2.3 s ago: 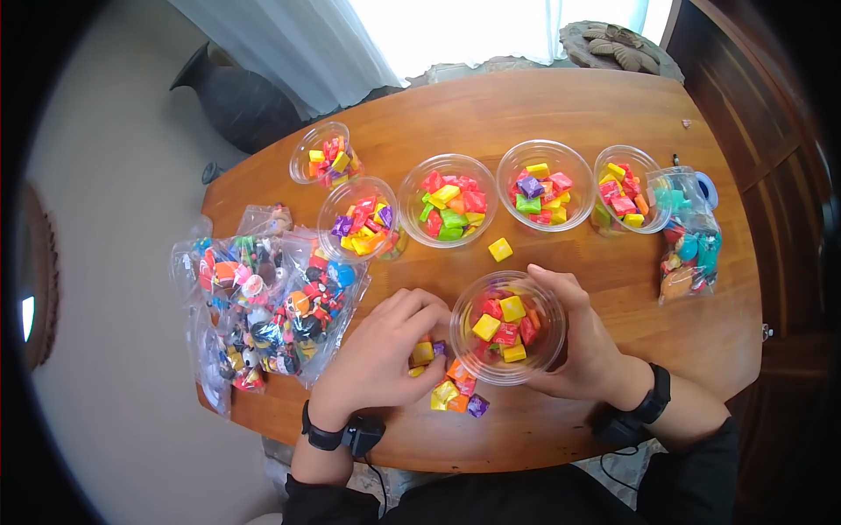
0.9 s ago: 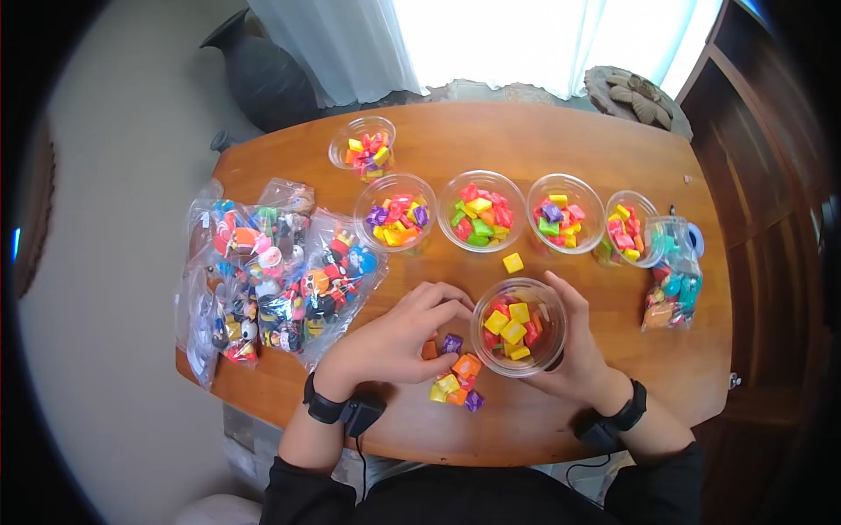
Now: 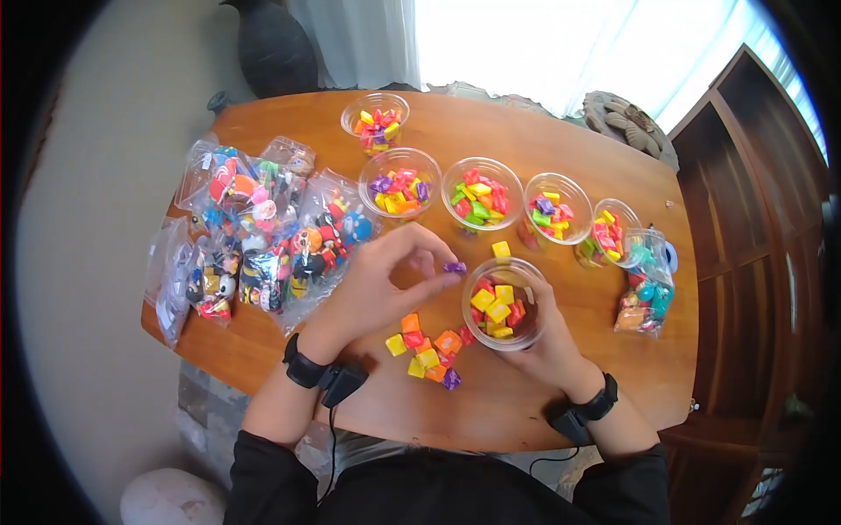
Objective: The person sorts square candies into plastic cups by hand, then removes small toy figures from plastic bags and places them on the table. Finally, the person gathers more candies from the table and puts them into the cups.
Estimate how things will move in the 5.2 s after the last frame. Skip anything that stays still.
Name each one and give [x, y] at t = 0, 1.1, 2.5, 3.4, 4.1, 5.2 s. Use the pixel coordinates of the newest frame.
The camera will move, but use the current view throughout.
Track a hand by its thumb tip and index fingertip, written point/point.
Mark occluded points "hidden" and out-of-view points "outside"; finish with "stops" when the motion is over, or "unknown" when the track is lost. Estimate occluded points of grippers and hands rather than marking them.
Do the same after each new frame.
purple square candy: [455, 268] [481, 301] stops
orange square candy: hidden [411, 303] [414, 303] [503, 317] stops
orange square candy: [410, 323] [410, 323] [410, 323] [410, 323] [421, 329] [481, 324]
left hand: [452, 281]/[448, 261] [411, 318]/[411, 292] [409, 313]/[410, 298] [415, 336]/[426, 316] [421, 335]/[422, 317] [444, 355]/[446, 329]

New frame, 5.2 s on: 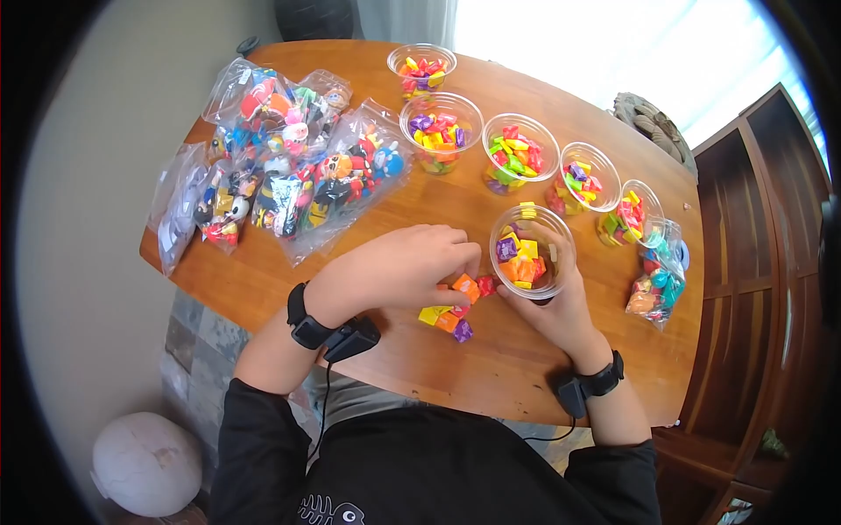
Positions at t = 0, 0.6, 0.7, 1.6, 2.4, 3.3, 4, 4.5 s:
orange square candy: [467, 287] [467, 287] [467, 287] [479, 168] [537, 252] [536, 251] hidden hidden
red square candy: [485, 285] [485, 285] [485, 285] [485, 285] [487, 283] [517, 229] [525, 239] [527, 239]
red square candy: [460, 308] [460, 308] [460, 308] [460, 308] [460, 308] [460, 308] [447, 299] [459, 164]
left hand: [462, 303]/[467, 276] [501, 245]/[512, 227] [483, 256]/[477, 238] [469, 186]/[469, 165] [485, 295]/[475, 259] [492, 217]/[496, 185] [442, 310]/[446, 285] [458, 198]/[450, 185]

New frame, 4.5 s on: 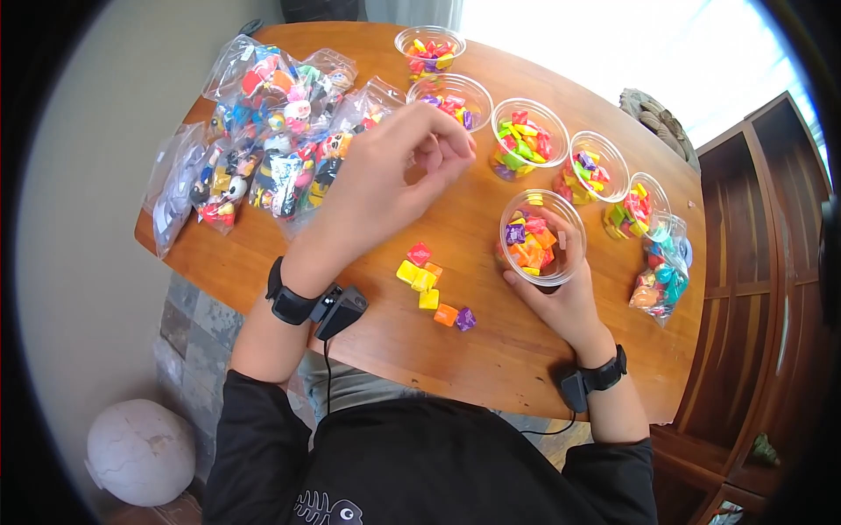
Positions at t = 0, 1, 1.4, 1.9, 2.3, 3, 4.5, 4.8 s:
left hand: [467, 179]/[459, 165] [427, 118]/[417, 106] [443, 117]/[414, 112] [434, 129]/[420, 120] [444, 123]/[432, 110] [524, 209]/[527, 187] [424, 263]/[434, 233] [425, 267]/[426, 247]

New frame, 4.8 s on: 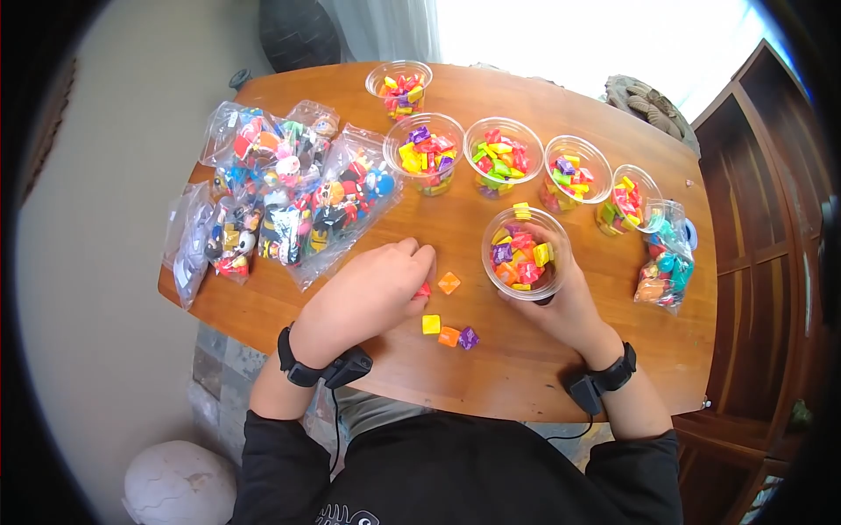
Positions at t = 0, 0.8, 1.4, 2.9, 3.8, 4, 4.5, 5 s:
red square candy: [423, 290] [522, 245] [521, 240] hidden hidden hidden hidden hidden
orange square candy: [448, 282] [448, 282] [448, 283] [512, 259] hidden hidden hidden hidden
yellow square candy: [431, 324] [431, 324] [431, 324] [434, 297] [497, 250] stops
orange square candy: [449, 336] [449, 336] [449, 336] [449, 336] [449, 334] [467, 336] [472, 345] [453, 330]
left hand: [422, 294]/[420, 276] [496, 250]/[505, 224] [452, 296]/[446, 275] [430, 306]/[434, 293] [453, 351]/[459, 324] [473, 348]/[477, 326] [466, 354]/[472, 340] [432, 341]/[451, 320]

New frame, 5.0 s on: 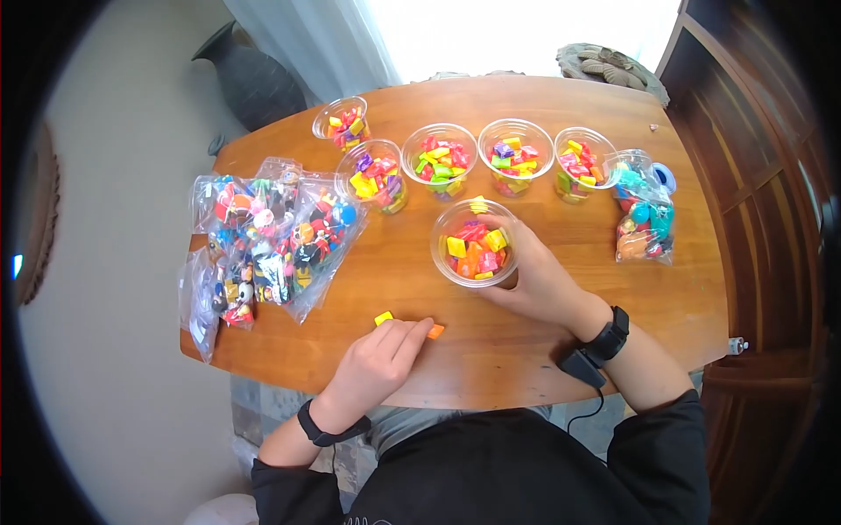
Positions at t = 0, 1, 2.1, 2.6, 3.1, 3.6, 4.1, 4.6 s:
clear plastic cup: [474, 244] [475, 246] [465, 252] [475, 246] [489, 246] [492, 299] [478, 257] [480, 260]
orange square candy: [435, 331] [476, 256] hidden hidden hidden hidden hidden hidden
purple square candy: hidden [460, 268] [445, 282] [455, 269] [466, 264] hidden hidden hidden
yellow square candy: [478, 205] [478, 205] [534, 211] hidden hidden hidden hidden hidden
purple square candy: hidden hidden hidden hidden hidden [474, 230] [546, 215] [531, 234]
left hand: [415, 345]/[426, 322] [389, 328]/[384, 296] [464, 282]/[420, 202] [495, 287]/[467, 212] [498, 274]/[486, 223] [488, 339]/[506, 273] [490, 298]/[489, 231] [491, 297]/[490, 235]
right hand: [476, 286]/[483, 217] [497, 272]/[482, 211] [524, 220]/[530, 203] [528, 231]/[520, 213] [524, 208]/[510, 224] [476, 243]/[470, 210] [530, 224]/[546, 198] [517, 243]/[534, 211]

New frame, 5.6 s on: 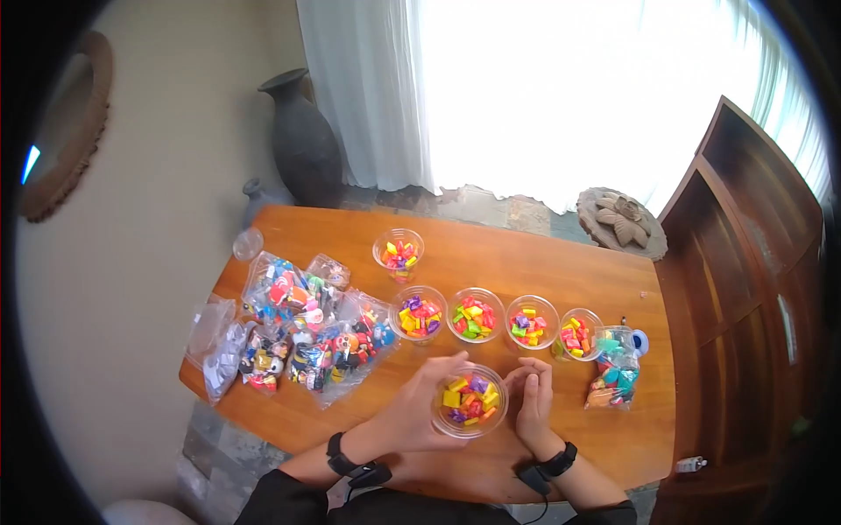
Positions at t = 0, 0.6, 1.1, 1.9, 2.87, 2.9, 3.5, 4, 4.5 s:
clear plastic cup: [469, 400] [467, 236] [458, 256] stops
clear plastic cup: [419, 314] [419, 314] [419, 314] [407, 326] [487, 385] [489, 386] [512, 379] [462, 384] [455, 360]
bunch of colorful square candies: [419, 318] [419, 318] [419, 318] [411, 329] [488, 384] [488, 385] [491, 389] [483, 389] [477, 392]
left hand: [471, 433]/[463, 353] [474, 264]/[467, 202] [468, 280]/[451, 228] [431, 353]/[429, 294] [475, 377]/[469, 344] [475, 378]/[471, 345] [487, 394]/[486, 359] [487, 412]/[450, 345] [477, 385]/[449, 338]
right hand: [533, 374]/[521, 361] [520, 376]/[508, 370] [517, 376]/[504, 373] [514, 381]/[502, 376] [486, 402]/[514, 360] [487, 403]/[515, 360] [525, 397]/[549, 357] [501, 400]/[505, 370] [487, 381]/[503, 343]

